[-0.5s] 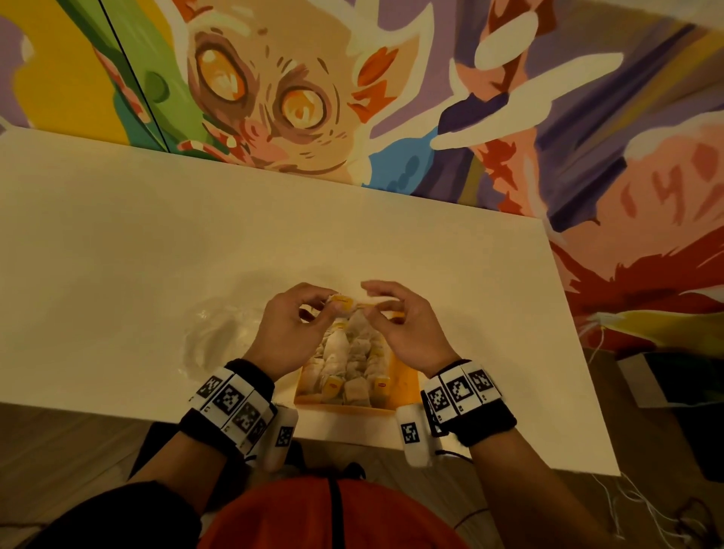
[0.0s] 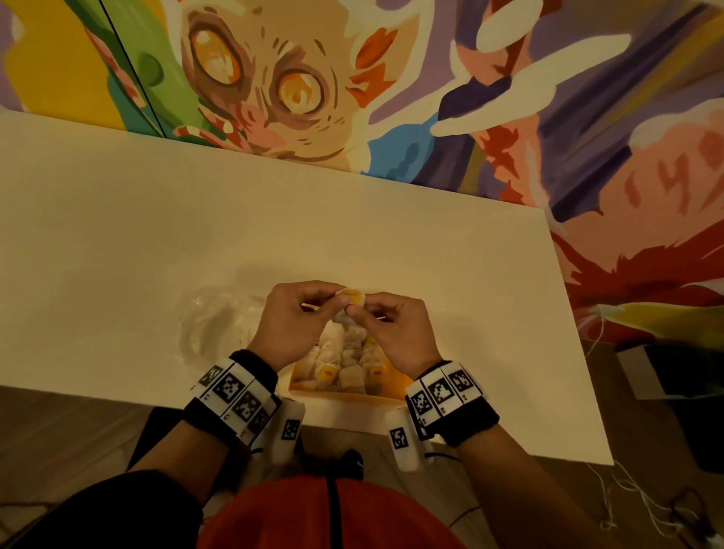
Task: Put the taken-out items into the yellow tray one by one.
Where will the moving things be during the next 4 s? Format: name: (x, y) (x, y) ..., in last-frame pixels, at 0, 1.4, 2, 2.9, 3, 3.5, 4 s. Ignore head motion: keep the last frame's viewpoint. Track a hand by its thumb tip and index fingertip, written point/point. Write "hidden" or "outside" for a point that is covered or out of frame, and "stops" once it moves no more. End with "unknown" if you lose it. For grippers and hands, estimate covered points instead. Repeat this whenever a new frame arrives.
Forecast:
white tea bag with yellow tag: (352, 300) (375, 341) (377, 338) hidden hidden hidden hidden
clear plastic bag: (221, 328) (221, 328) (221, 328) (217, 337) (214, 344) (180, 355) (171, 377)
left hand: (345, 297)/(351, 291) (294, 364)/(309, 323) (303, 348)/(311, 329) (196, 340)/(175, 300) (190, 346)/(190, 310) (195, 377)/(198, 325) (162, 325)/(180, 356)
right hand: (352, 307)/(350, 302) (380, 372)/(387, 356) (372, 337)/(379, 351) (248, 381)/(251, 329) (241, 390)/(248, 324) (212, 358)/(195, 345) (171, 400)/(186, 345)

